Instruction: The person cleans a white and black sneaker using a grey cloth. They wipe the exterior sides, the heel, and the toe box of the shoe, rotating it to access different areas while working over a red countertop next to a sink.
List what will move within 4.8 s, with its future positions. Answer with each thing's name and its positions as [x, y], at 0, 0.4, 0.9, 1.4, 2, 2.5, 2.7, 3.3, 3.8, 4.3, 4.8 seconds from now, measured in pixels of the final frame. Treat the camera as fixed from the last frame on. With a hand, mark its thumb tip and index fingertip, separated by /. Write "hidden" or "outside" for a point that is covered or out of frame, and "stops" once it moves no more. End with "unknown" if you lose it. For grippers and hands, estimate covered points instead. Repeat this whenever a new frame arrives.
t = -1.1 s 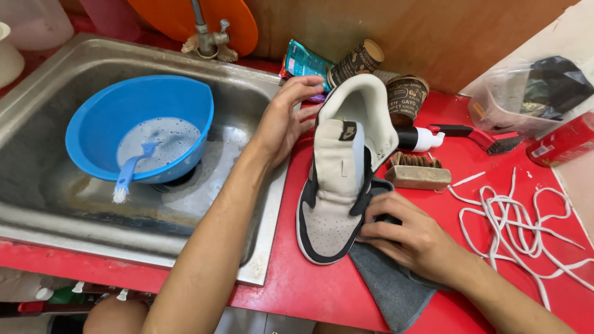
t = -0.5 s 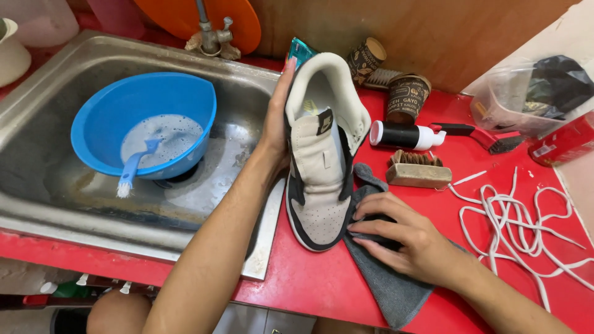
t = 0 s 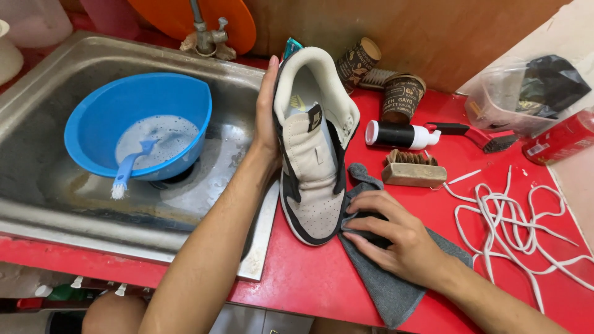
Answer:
white and black sneaker: [313, 148] [312, 149] [311, 148] [314, 149] [326, 150] stops
left hand: [276, 56]/[307, 62] [276, 59]/[302, 64] [272, 59]/[299, 57] [275, 60]/[303, 51] [290, 61]/[315, 55] [290, 64]/[309, 52] [291, 65]/[310, 54] [291, 64]/[309, 55] [287, 65]/[302, 49] [289, 64]/[309, 52] [287, 66]/[296, 49]
right hand: [346, 236]/[345, 225] [348, 232]/[344, 224] [342, 236]/[348, 220] [344, 234]/[349, 217] [348, 241]/[353, 215] [347, 240]/[352, 218] [347, 238]/[354, 219] [345, 236]/[358, 221] [346, 236]/[356, 227] stops

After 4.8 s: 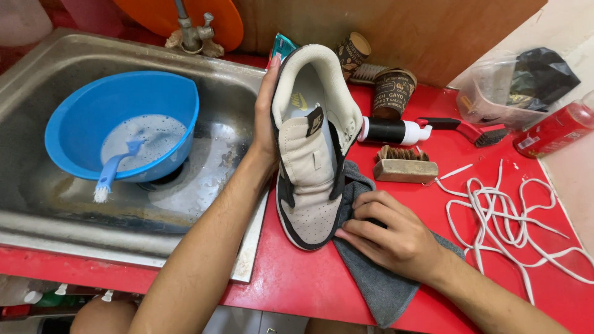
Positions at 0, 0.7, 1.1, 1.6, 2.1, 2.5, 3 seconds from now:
left hand: [273, 63]/[283, 45] [276, 62]/[288, 46] [275, 62]/[290, 46] [274, 68]/[290, 57] [266, 65]/[289, 57] [266, 67]/[288, 57] [271, 63]/[295, 57]
right hand: [336, 234]/[347, 226] [339, 236]/[350, 223] [338, 236]/[349, 220] [347, 237]/[345, 235] stops

